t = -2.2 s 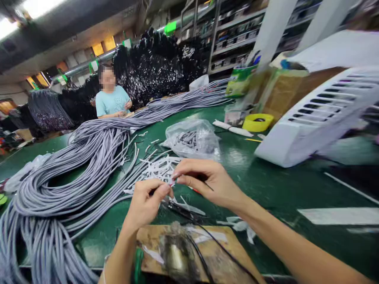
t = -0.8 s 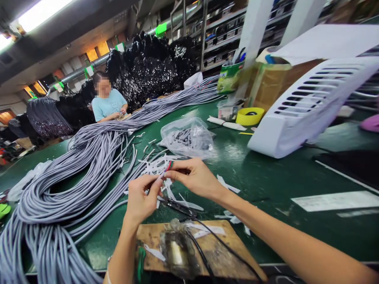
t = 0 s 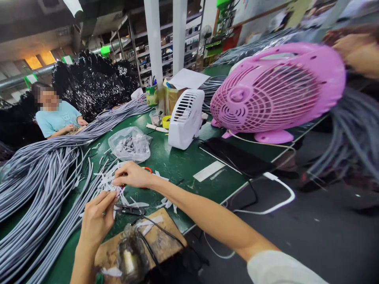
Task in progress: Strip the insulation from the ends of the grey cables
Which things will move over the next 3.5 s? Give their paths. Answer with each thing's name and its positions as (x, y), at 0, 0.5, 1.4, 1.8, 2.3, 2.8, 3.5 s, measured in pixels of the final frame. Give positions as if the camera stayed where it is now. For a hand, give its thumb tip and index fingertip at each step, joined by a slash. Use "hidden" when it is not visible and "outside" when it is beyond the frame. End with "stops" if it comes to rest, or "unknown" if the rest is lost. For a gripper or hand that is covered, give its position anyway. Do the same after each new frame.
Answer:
grey cable: (117, 194) (110, 190) (92, 190) (87, 186) (89, 190) (96, 194) (109, 192)
black thread snips: (130, 211) (130, 211) (130, 211) (130, 211) (121, 211) (108, 187) (124, 181)
left hand: (115, 198)/(122, 194) (109, 190)/(115, 187) (93, 187)/(103, 188) (88, 189)/(92, 180) (92, 189)/(98, 186) (97, 192)/(105, 204) (113, 194)/(113, 192)
right hand: (113, 184)/(122, 186) (110, 191)/(120, 199) (92, 218)/(109, 225) (127, 195)/(134, 193) (127, 205)/(128, 210) (107, 189)/(110, 184) (109, 184)/(117, 191)

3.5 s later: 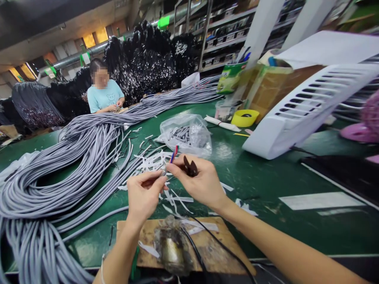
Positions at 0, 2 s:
grey cable: (164, 173) (151, 168)
black thread snips: (190, 166) (189, 206)
left hand: (171, 177)/(168, 174) (160, 165)/(151, 168)

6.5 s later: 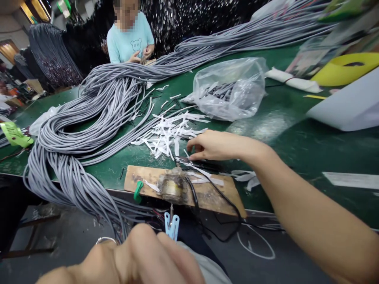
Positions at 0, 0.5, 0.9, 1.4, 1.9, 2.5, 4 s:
grey cable: hidden hidden (144, 125) (133, 111) (184, 118) (171, 123) (182, 128)
right hand: (190, 157)/(191, 155) (197, 159)/(194, 162) (193, 157)/(190, 159) (204, 132)/(202, 134) (176, 157)/(171, 159) (205, 91)/(197, 105) unknown

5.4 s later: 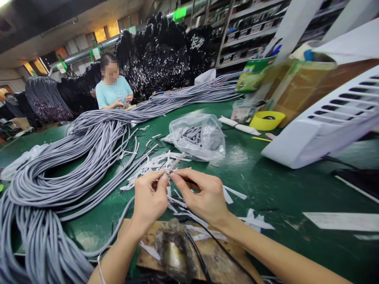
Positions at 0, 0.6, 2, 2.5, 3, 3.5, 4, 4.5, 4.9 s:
grey cable: (167, 173) (166, 173) (165, 175) (162, 174) (165, 174) (168, 176) (168, 180) (137, 158) (158, 167)
thin metal tweezers: (185, 178) (184, 177) (183, 181) (173, 178) (175, 179) (182, 179) (181, 177) (180, 176) (179, 174)
left hand: (165, 175)/(175, 178) (162, 177)/(168, 173) (163, 176)/(173, 180) (165, 174)/(168, 179) (165, 175)/(169, 176) (169, 178)/(173, 178) (168, 178)/(171, 181) (149, 162)/(149, 164) (163, 170)/(165, 167)
right hand: (172, 174)/(169, 180) (172, 173)/(172, 180) (172, 177)/(170, 183) (175, 176)/(175, 183) (175, 173)/(176, 182) (173, 174)/(172, 185) (171, 187)/(168, 191) (162, 190)/(163, 199) (171, 170)/(169, 176)

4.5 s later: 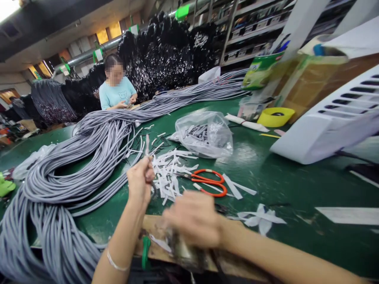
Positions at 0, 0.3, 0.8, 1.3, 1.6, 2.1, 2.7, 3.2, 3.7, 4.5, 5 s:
grey cable: (147, 156) (168, 163) (178, 168) (169, 166) (175, 167) (174, 169) (171, 164) (178, 168) (161, 158) (177, 172) (178, 172)
thin metal tweezers: (190, 172) (189, 170) (195, 169) (192, 173) (194, 173) (195, 172) (195, 180) (197, 173) stops
left hand: (160, 159)/(159, 162) (175, 166)/(175, 164) (185, 173)/(185, 170) (173, 164)/(175, 168) (176, 167)/(179, 176) (177, 169)/(180, 173) (171, 162)/(176, 167) (181, 169)/(181, 171) (167, 162)/(172, 167) (183, 169)/(177, 184) (182, 169)/(180, 181)
right hand: (173, 185)/(174, 195) (181, 166)/(179, 172) (184, 166)/(184, 178) (185, 170)/(182, 177) (184, 169)/(182, 174) (184, 168)/(183, 177) (183, 182)/(180, 188) (188, 166)/(186, 173) (187, 204)/(186, 213) (186, 169)/(184, 178) (191, 167)/(189, 177)

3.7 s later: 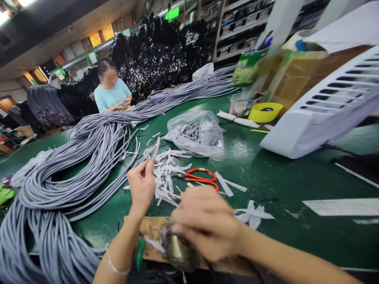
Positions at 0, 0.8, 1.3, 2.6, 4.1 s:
grey cable: (153, 160) (167, 173) (168, 173) (167, 174) (174, 175)
thin metal tweezers: (186, 174) (184, 176) (184, 173) (187, 176) (195, 165)
left hand: (159, 163)/(164, 168) (171, 171)/(168, 185) (170, 171)/(171, 182) (167, 173)/(166, 185) (175, 174)/(168, 169)
right hand: (173, 206)/(174, 214) (175, 171)/(174, 179) (179, 168)/(179, 178) (173, 173)/(172, 184) (180, 165)/(180, 171)

